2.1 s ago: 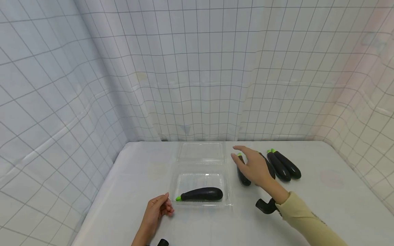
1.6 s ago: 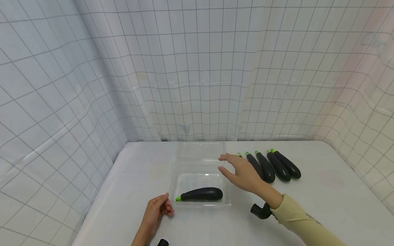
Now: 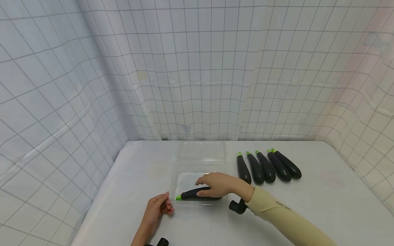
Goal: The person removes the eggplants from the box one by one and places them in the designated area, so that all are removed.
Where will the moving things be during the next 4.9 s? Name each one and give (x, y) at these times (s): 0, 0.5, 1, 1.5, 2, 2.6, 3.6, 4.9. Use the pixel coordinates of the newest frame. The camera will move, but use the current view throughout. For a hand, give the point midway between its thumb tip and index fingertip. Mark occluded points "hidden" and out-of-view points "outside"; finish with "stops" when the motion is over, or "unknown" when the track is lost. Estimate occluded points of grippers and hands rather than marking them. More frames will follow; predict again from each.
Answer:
dark purple eggplant with green stem: (201, 194) (201, 194) (201, 194) (202, 194) (202, 194) (202, 195) (200, 192) (199, 182)

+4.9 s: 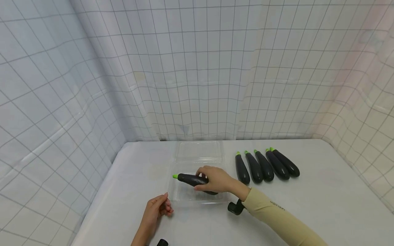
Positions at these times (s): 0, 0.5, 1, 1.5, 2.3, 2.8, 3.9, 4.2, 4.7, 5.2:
dark purple eggplant with green stem: (198, 182) (199, 176) (202, 168) (210, 159) (225, 148) (235, 143) (259, 137) (269, 137) (280, 141) (289, 145)
right hand: (189, 183) (190, 176) (194, 168) (203, 159) (218, 148) (228, 144) (251, 137) (261, 137) (272, 140) (283, 143)

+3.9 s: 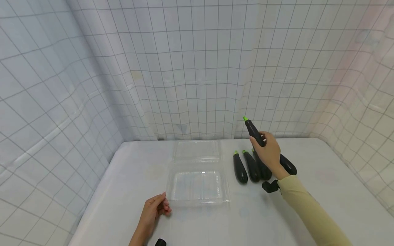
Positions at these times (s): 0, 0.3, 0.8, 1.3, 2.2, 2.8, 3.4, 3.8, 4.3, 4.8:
dark purple eggplant with green stem: (257, 136) (266, 137) (278, 140) (287, 144) (293, 154) (290, 157) stops
right hand: (249, 136) (258, 136) (270, 139) (280, 142) (287, 151) (285, 155) stops

